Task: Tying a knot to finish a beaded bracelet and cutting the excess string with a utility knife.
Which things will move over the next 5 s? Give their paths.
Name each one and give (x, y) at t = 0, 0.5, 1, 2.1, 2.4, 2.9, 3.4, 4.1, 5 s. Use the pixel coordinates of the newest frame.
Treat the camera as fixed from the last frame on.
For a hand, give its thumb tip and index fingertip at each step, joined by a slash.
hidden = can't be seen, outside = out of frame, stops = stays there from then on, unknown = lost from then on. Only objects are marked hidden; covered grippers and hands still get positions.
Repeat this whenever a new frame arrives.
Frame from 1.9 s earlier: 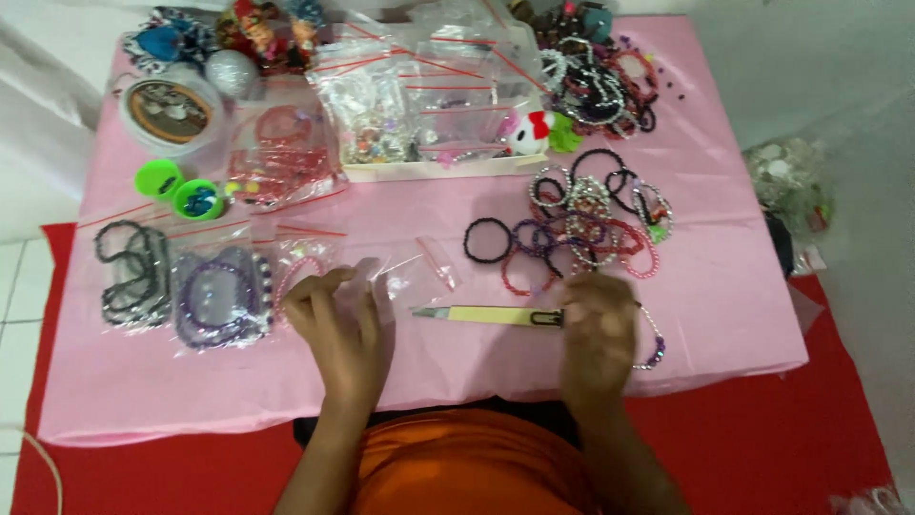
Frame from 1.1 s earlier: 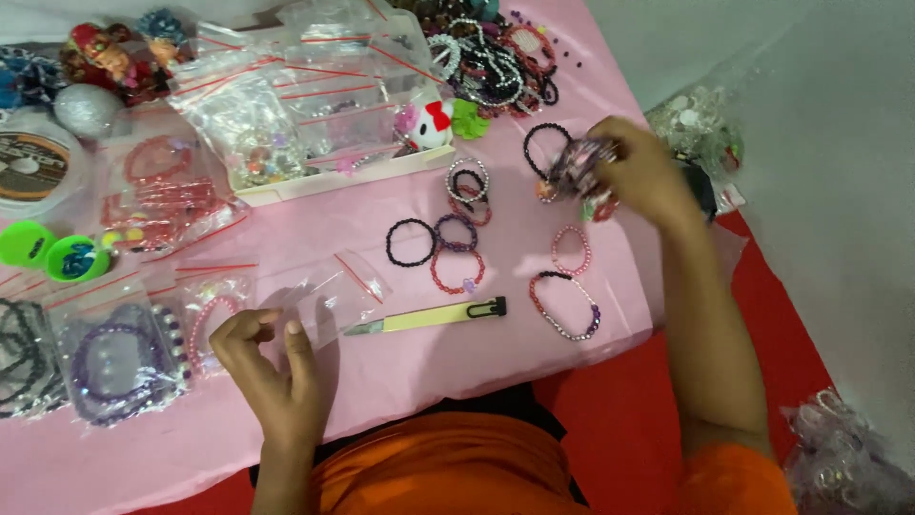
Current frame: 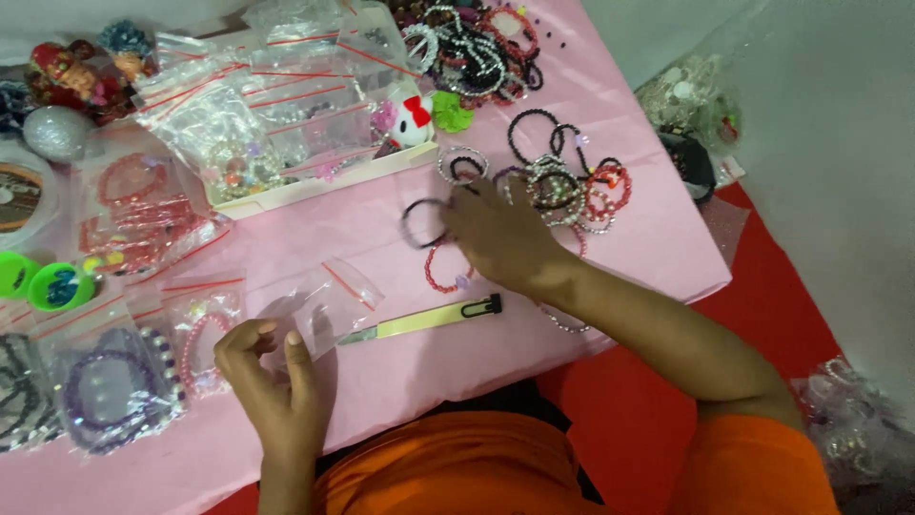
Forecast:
red beaded bracelet with lilac charm: (448, 267) (448, 267) (448, 267) (387, 390) (376, 403) (314, 415) (321, 411) (355, 426) (369, 400)
yellow utility knife: (422, 319) (422, 319) (422, 319) (422, 319) (422, 319) (407, 325) (434, 359) (428, 367) (434, 360)
purple beaded bracelet: (479, 191) (527, 138) (523, 194) stops
black beaded bracelet: (425, 223) (453, 188) stops
left hand: (297, 335)/(272, 324) (299, 336)/(280, 323) (297, 341)/(279, 324) (285, 433)/(322, 392) (286, 449)/(322, 412) (294, 420)/(320, 406) (320, 416)/(334, 398) (357, 433)/(321, 404) (341, 439)/(326, 418)
right hand: (460, 230)/(445, 215) (549, 150)/(537, 148) (519, 231)/(511, 221) (398, 419)/(402, 411) (407, 416)/(409, 373) (382, 342)/(396, 328) (430, 368)/(416, 358) (383, 405)/(372, 378) (378, 391)/(383, 391)

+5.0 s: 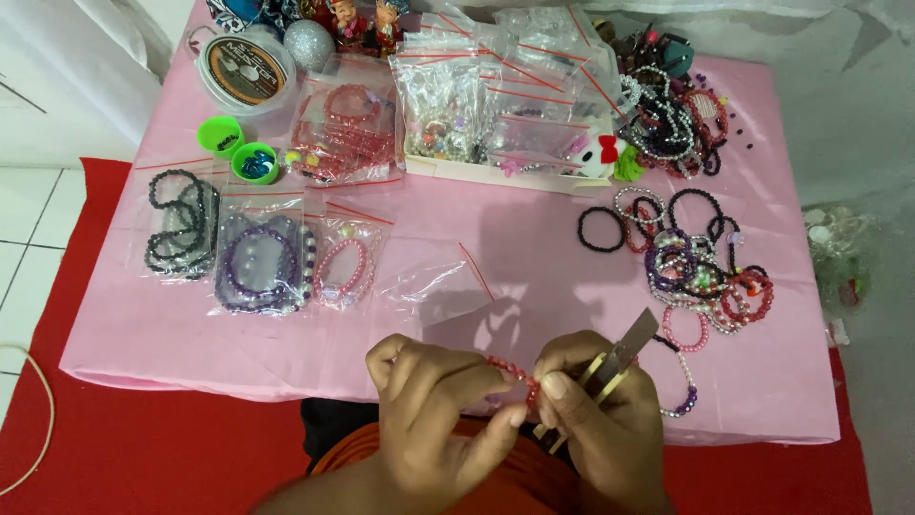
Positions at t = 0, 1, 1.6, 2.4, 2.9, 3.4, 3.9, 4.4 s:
red beaded bracelet with lilac charm: (515, 381) (504, 380) (505, 381) (505, 379) (488, 384) (491, 390) (486, 387) (486, 382)
yellow utility knife: (603, 375) (564, 409) (578, 407) (607, 403) (599, 425) (606, 423) (596, 415) (596, 418)
left hand: (520, 401)/(508, 378) (480, 388)/(494, 387) (489, 382)/(497, 380) (520, 390)/(528, 377) (512, 395)/(516, 399) (521, 411)/(525, 408) (522, 404)/(529, 402) (522, 399)/(527, 393)
right hand: (550, 376)/(539, 379) (529, 385)/(518, 383) (524, 384)/(514, 364) (550, 374)/(539, 372) (545, 391)/(536, 389) (545, 396)/(534, 385) (540, 384)/(534, 385) (540, 385)/(529, 370)

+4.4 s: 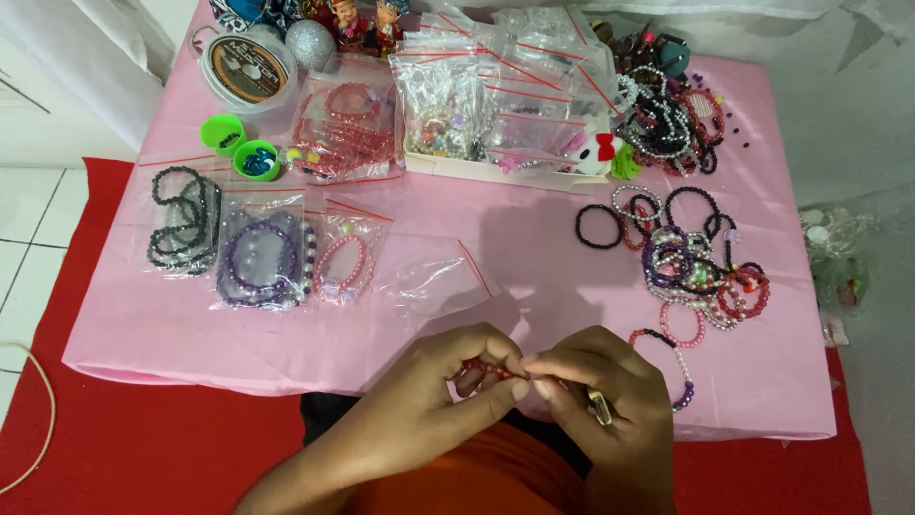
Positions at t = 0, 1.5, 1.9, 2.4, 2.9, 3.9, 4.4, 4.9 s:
yellow utility knife: (596, 405) (580, 403) (553, 432) (537, 416) stops
left hand: (524, 387)/(528, 381) (510, 390)/(515, 389) (502, 394)/(502, 396) (511, 392)/(509, 390) (511, 392)/(509, 390) (511, 395)/(512, 392) stops
right hand: (541, 374)/(530, 359) (547, 375)/(542, 376) (556, 452)/(533, 417) (548, 422)/(545, 404) (541, 420)/(540, 401) (545, 422)/(543, 401) (548, 425)/(545, 403) (543, 426)/(545, 410)

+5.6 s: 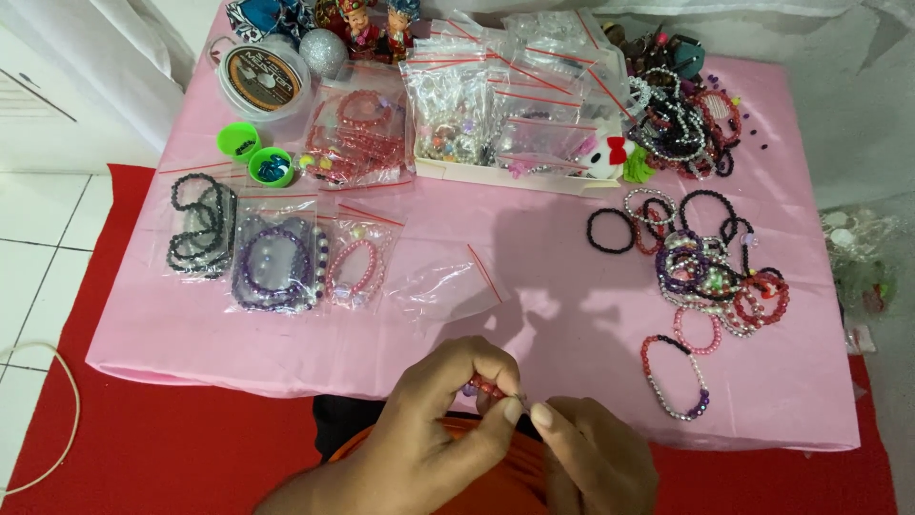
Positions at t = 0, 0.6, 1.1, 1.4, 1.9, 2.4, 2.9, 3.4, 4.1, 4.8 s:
red beaded bracelet with lilac charm: (486, 388) (494, 386) (496, 388) (494, 381) (528, 391) (530, 388) (535, 394) (515, 399) (502, 408) (500, 405)
yellow utility knife: (530, 411) (558, 418) (569, 398) (576, 391) (582, 381) (585, 378) (610, 419) (596, 412) (595, 452) (595, 453)
left hand: (514, 402)/(511, 403) (513, 396)/(519, 382) (505, 393)/(511, 370) (501, 388)/(513, 367) (514, 402)/(527, 397) (525, 407)/(525, 410) (533, 406)/(541, 403) (532, 410)/(532, 402) (522, 425)/(519, 412) (520, 417)/(525, 402)
right hand: (554, 437)/(539, 411) (554, 434)/(559, 395) (543, 404)/(531, 354) (545, 389)/(535, 383) (547, 386)/(538, 377) (550, 386)/(535, 371) (565, 422)/(558, 399) (554, 406)/(544, 425) (565, 460)/(561, 407) (562, 448)/(542, 409)

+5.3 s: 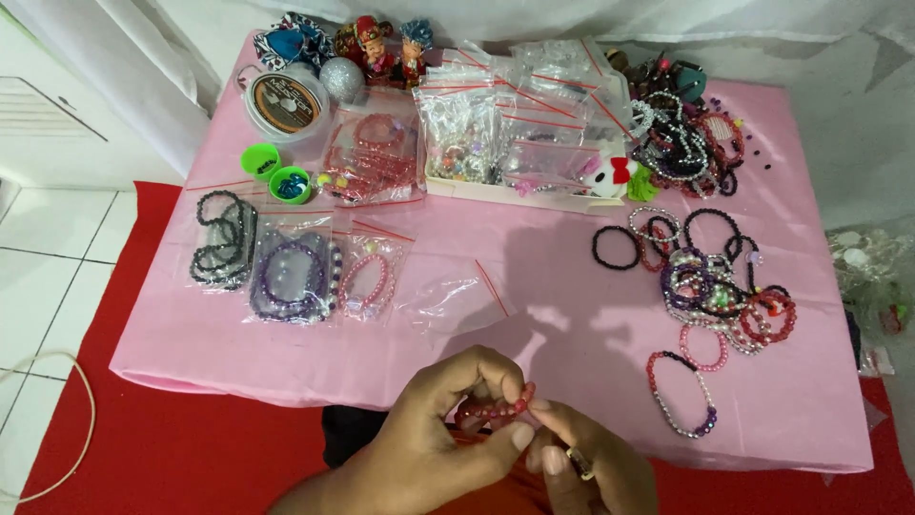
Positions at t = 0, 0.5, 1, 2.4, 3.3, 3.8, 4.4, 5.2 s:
red beaded bracelet with lilac charm: (503, 406) (501, 406) (507, 404) (506, 402) (507, 402) (507, 402) (507, 401) (518, 382)
yellow utility knife: (576, 459) (573, 467) (586, 464) (554, 431) (568, 443) (559, 441) (554, 439) (595, 393)
left hand: (527, 425)/(517, 408) (524, 418)/(519, 410) (523, 414)/(519, 412) (525, 418)/(518, 400) (516, 416)/(516, 405) (520, 415)/(521, 408) (518, 414)/(521, 409) (512, 395)/(509, 385)
right hand: (554, 452)/(533, 408) (554, 455)/(529, 411) (559, 457)/(534, 415) (560, 446)/(540, 413) (558, 454)/(528, 425) (552, 452)/(527, 422) (551, 450)/(524, 424) (585, 397)/(564, 363)

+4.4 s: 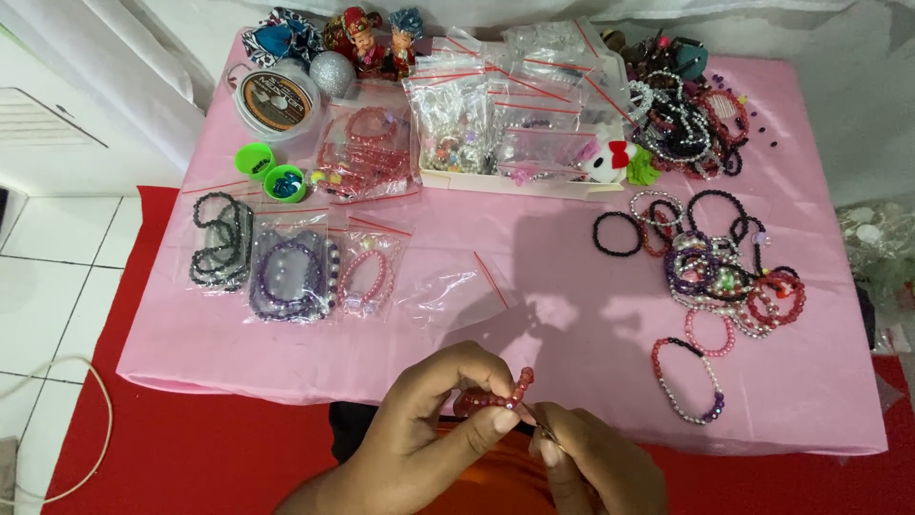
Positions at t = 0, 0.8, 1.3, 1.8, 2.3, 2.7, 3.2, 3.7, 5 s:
red beaded bracelet with lilac charm: (499, 395) (512, 375) (518, 399) (532, 397) (553, 406) (555, 408) (541, 400) (544, 401) (536, 370)
yellow utility knife: (545, 433) (587, 384) (576, 339) (558, 326) stops
left hand: (510, 408)/(514, 402) (505, 388)/(504, 378) (497, 398)/(515, 380) (509, 407)/(529, 387) (521, 418)/(533, 383) (528, 420)/(526, 407) (517, 415)/(521, 409) (526, 419)/(520, 419) (485, 370)/(493, 335)
right hand: (548, 442)/(522, 416) (582, 387)/(562, 354) (556, 330)/(547, 291) (580, 378)/(564, 337) (571, 404)/(557, 384) (569, 408)/(560, 388) (550, 417)/(550, 404) (543, 421)/(546, 408) (558, 358)/(547, 355)

